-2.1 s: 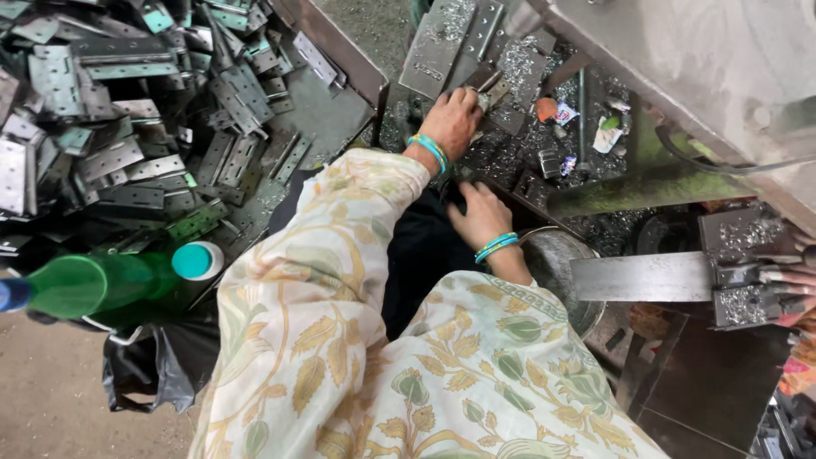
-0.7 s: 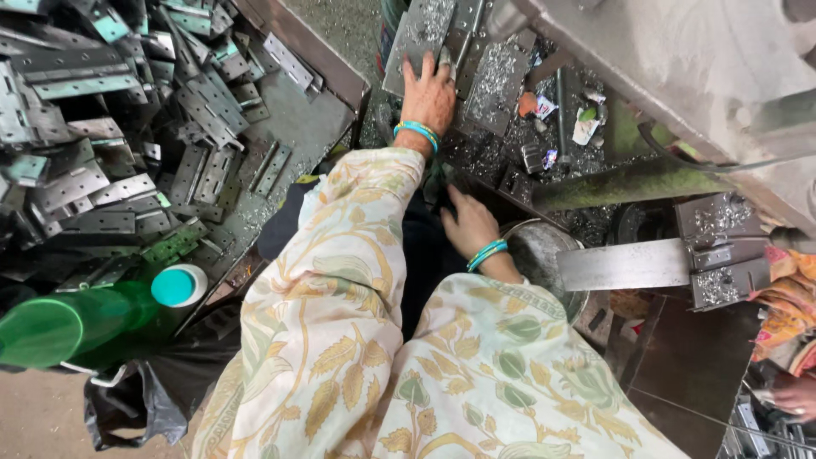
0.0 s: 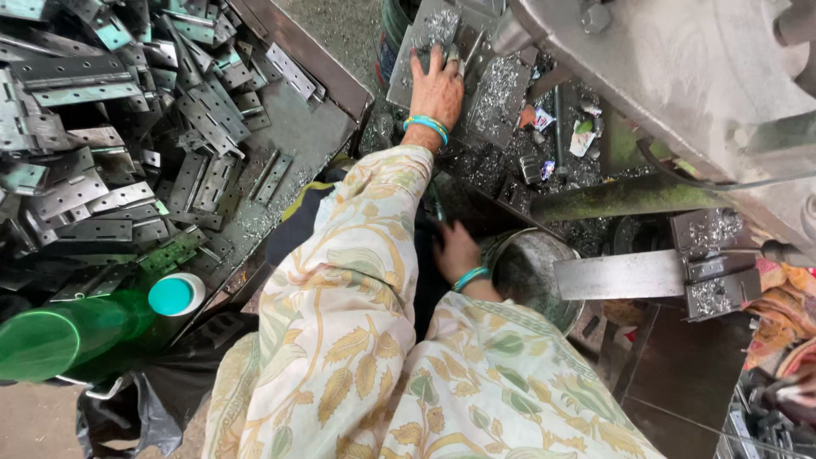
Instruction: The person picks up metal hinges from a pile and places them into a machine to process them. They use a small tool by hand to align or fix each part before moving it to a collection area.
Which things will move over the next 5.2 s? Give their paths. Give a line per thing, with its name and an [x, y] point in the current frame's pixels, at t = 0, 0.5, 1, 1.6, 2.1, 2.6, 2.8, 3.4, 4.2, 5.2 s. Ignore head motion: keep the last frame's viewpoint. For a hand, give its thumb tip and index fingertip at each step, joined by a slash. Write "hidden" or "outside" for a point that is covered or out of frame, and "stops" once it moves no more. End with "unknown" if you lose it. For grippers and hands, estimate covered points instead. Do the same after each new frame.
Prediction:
machine lever with black knob: [437, 235] [452, 218] [443, 226] [455, 214] [482, 205] [482, 205] [482, 205] [441, 229] [456, 237] [440, 238]
steel hinge: [469, 51] [473, 48] [463, 47] [445, 103] [473, 130] [457, 97] [460, 92] [459, 78] [460, 70] [462, 58]
left hand: [455, 83]/[454, 72] [463, 91]/[459, 74] [459, 93]/[450, 79] [439, 135]/[436, 121] [452, 121]/[459, 104] [448, 108]/[445, 85] [448, 117]/[446, 100] [449, 107]/[446, 94] [450, 94]/[446, 84] [451, 97]/[448, 81]
right hand: [435, 237]/[437, 221] [449, 223]/[453, 209] [439, 227]/[445, 212] [442, 215]/[449, 199] [489, 161]/[508, 130] [470, 136]/[471, 110] [469, 160]/[472, 130] [432, 228]/[443, 201] [470, 214]/[486, 184] [439, 229]/[454, 207]

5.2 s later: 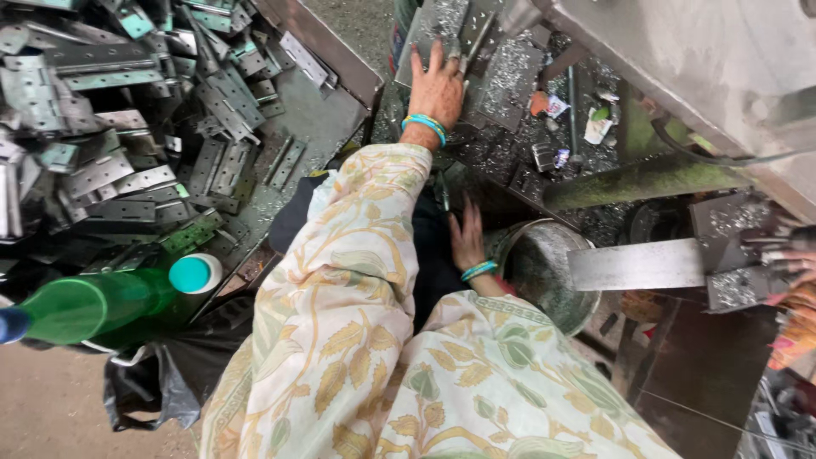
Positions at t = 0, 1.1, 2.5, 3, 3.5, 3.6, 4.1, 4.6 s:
machine lever with black knob: [453, 226] [468, 218] [481, 206] [473, 199] [458, 203] [458, 206] [461, 202] [456, 213]
steel hinge: [283, 163] [283, 163] [330, 92] [469, 84] [462, 77] [466, 73] [469, 68] [471, 66]
left hand: [462, 83]/[460, 67] [370, 97]/[355, 88] [320, 99]/[316, 72] [455, 87]/[468, 60] [452, 106]/[449, 98] [454, 101]/[451, 95] [459, 101]/[454, 93] [460, 104]/[456, 93]
right hand: [451, 217]/[467, 195] [480, 198]/[488, 172] [475, 205]/[481, 177] [464, 208]/[477, 176] [454, 214]/[472, 178] [455, 216]/[471, 182] [461, 213]/[469, 180] [451, 223]/[467, 191]

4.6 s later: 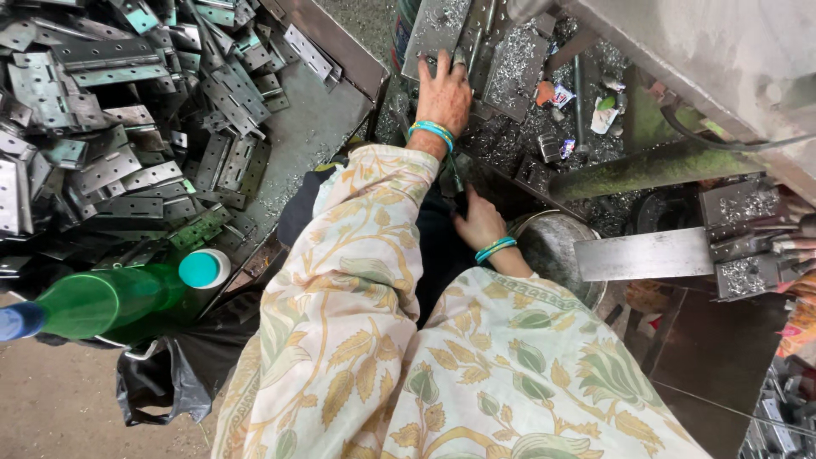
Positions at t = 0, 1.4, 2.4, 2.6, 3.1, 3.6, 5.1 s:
machine lever with black knob: [459, 204] [452, 202] [462, 201] [450, 220] [461, 191] [459, 186] [478, 182]
steel hinge: [473, 54] [475, 29] [482, 28] [485, 25] [477, 35] [467, 76] [475, 57]
left hand: [462, 93]/[458, 81] [469, 71]/[469, 54] [474, 71]/[469, 57] [476, 62]/[473, 44] [464, 80]/[457, 71] [450, 111]/[448, 94] [458, 93]/[454, 85]
right hand: [454, 214]/[470, 182] [448, 203]/[461, 177] [461, 204]/[468, 181] [449, 220]/[458, 190] [460, 197]/[466, 175] [461, 192]/[467, 165] [471, 172]/[485, 141]

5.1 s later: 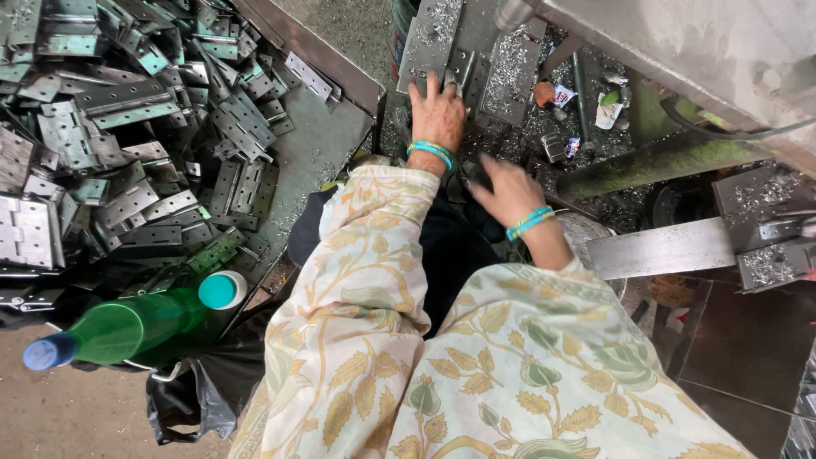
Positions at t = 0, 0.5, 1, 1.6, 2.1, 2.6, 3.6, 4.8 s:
machine lever with black knob: [481, 195] [462, 234] [460, 242] [458, 247] [475, 229] [473, 229] [464, 208] [475, 205]
steel hinge: [468, 77] [468, 73] [474, 55] [471, 47] [478, 32] [445, 43] [462, 43] [462, 43]
steel hinge: [250, 187] [250, 187] [250, 187] [250, 187] [250, 187] [250, 187] [254, 202] [464, 116]
left hand: [455, 111]/[451, 103] [455, 105]/[450, 95] [460, 98]/[458, 85] [461, 88]/[458, 76] [465, 81]/[463, 60] [427, 84]/[421, 63] [272, 218]/[253, 199] [456, 138]/[464, 102]
right hand: [472, 187]/[484, 156] [455, 238]/[476, 225] [456, 252]/[475, 227] [454, 260]/[471, 231] [474, 241]/[488, 210] [467, 242]/[481, 210] [469, 215]/[472, 190] [476, 220]/[485, 188]

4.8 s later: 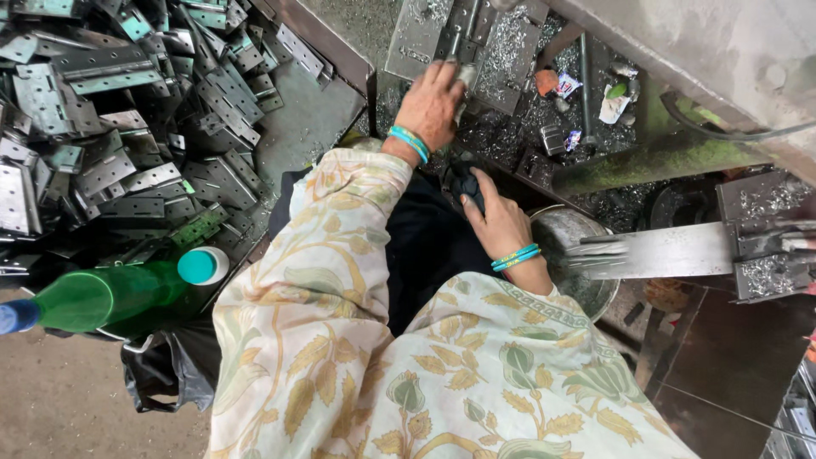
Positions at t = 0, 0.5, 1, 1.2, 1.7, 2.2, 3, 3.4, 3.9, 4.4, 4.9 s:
machine lever with black knob: [464, 184] [463, 193] [454, 213] [461, 201] [457, 215] [454, 225] [448, 225] [458, 198] [457, 194] [470, 201] [470, 201]
steel hinge: [456, 92] [451, 60] [455, 41] [460, 40] [464, 27] [468, 22] [469, 15] [451, 72] [453, 74] [496, 88] [457, 71]
left hand: [449, 116]/[458, 80] [443, 92]/[442, 77] [447, 83]/[445, 71] [450, 72]/[448, 66] [451, 65]/[448, 52] [452, 66]/[455, 47] [465, 61]/[459, 36] [440, 115]/[436, 104] [447, 105]/[447, 88] [466, 78]/[466, 60] [450, 101]/[448, 85]
right hand: [464, 198]/[475, 167] [461, 211]/[480, 177] [449, 226]/[470, 195] [461, 218]/[479, 188] [455, 228]/[472, 194] [448, 234]/[466, 203] [444, 238]/[463, 206] [455, 208]/[469, 179] [463, 202]/[472, 180] [513, 113]/[526, 88] [460, 132]/[463, 103]

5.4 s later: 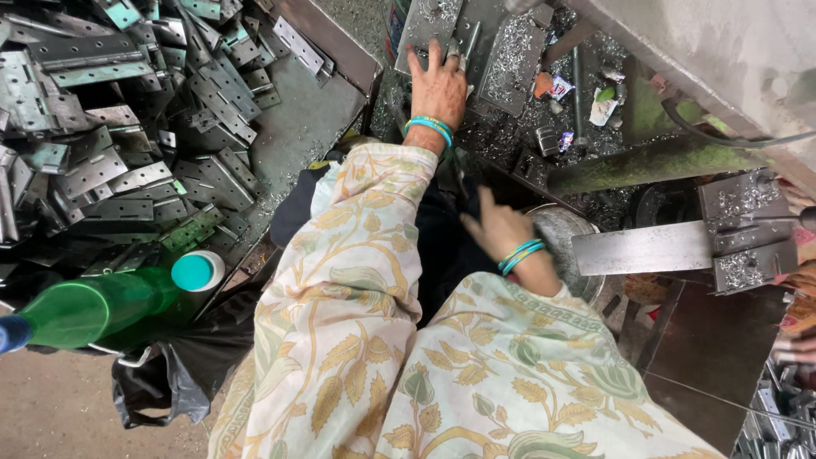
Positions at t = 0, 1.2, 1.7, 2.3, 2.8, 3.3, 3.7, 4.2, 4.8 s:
machine lever with black knob: [469, 204] [471, 190] [455, 215] [452, 220] [450, 221] [461, 194] [449, 213] [458, 195] [454, 198]
steel hinge: [469, 48] [470, 35] [465, 19] [469, 20] [472, 5] [471, 2] outside [438, 33] [438, 33]
left hand: [457, 84]/[454, 71] [465, 81]/[456, 72] [459, 72]/[454, 64] [456, 63]/[453, 53] [461, 44]/[458, 38] [456, 54]/[452, 37] [458, 42]/[451, 18] unknown
right hand: [463, 223]/[483, 196] [467, 204]/[485, 174] [451, 222]/[469, 191] [449, 228]/[467, 198] [445, 229]/[463, 197] [459, 210]/[475, 177] [444, 222]/[463, 194] [453, 201]/[464, 173] [449, 199]/[459, 176]

